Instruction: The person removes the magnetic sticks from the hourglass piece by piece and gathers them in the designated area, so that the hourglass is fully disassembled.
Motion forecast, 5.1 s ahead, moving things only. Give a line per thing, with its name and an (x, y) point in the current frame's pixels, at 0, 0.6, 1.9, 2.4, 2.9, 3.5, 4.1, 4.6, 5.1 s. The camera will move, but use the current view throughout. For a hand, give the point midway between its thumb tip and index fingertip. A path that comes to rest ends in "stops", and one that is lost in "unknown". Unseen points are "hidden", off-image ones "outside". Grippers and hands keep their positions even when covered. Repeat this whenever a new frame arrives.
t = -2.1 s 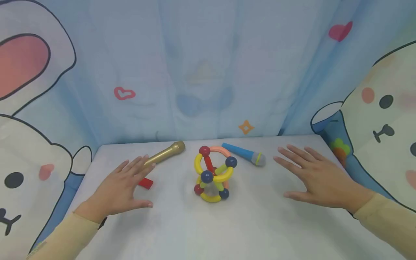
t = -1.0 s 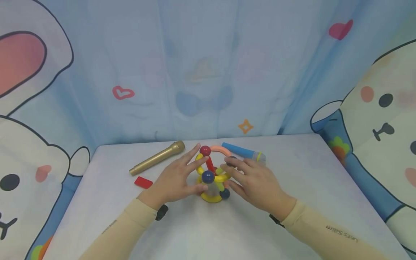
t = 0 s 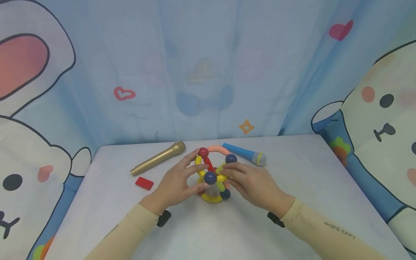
right hand: (236, 178) (234, 177) (228, 178) (220, 177) stops

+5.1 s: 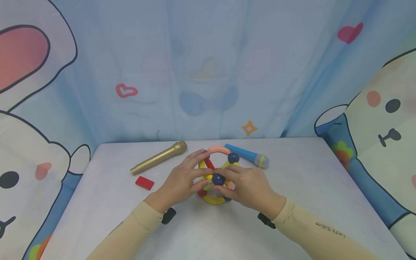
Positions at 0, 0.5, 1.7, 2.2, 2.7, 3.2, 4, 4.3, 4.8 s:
right hand: (227, 179) (227, 179) (230, 180) (230, 180) (232, 180) (231, 180) (233, 160) (223, 154) (217, 157)

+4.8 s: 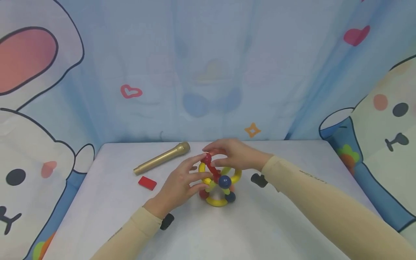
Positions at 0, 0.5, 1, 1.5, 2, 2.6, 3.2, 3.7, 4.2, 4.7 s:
yellow curved magnetic stick: (202, 172) (201, 174) (201, 178) (196, 178) (184, 183) (175, 195) (173, 196) (173, 200) stops
left hand: (222, 181) (220, 180) (219, 180) (213, 180) (202, 189) (191, 199) (191, 200) (203, 183) (220, 158) (221, 157)
right hand: (219, 158) (218, 160) (217, 159) (218, 159) (218, 158) (218, 158) (218, 158) (219, 158) (226, 156) (242, 180)

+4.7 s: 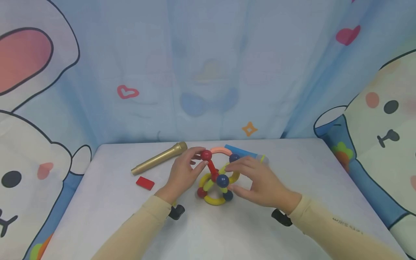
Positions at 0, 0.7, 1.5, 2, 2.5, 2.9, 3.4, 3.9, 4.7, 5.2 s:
magnetic stick-and-ball hourglass: (218, 176) (216, 176) (216, 176) (215, 178) (215, 182) (215, 182) (215, 185) (216, 189) stops
pink curved magnetic stick: (221, 150) (221, 150) (221, 150) (221, 150) (221, 150) (221, 150) (221, 150) (221, 150) (221, 150) (199, 179)
left hand: (218, 156) (215, 157) (222, 163) (225, 173) (222, 177) (223, 176) (222, 180) (222, 188) (226, 187) (216, 182)

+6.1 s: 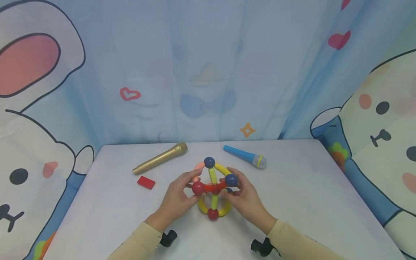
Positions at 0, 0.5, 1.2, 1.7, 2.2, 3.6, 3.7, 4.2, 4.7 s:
magnetic stick-and-ball hourglass: (215, 188) (215, 189) (219, 184) (220, 183) stops
pink curved magnetic stick: (198, 170) (197, 169) (202, 172) (206, 175) (213, 179) (222, 182) stops
left hand: (216, 180) (215, 180) (216, 182) (220, 182) (223, 183) (227, 181) (228, 182) stops
right hand: (235, 180) (230, 190) (231, 183) (240, 187) (227, 190) (231, 191) stops

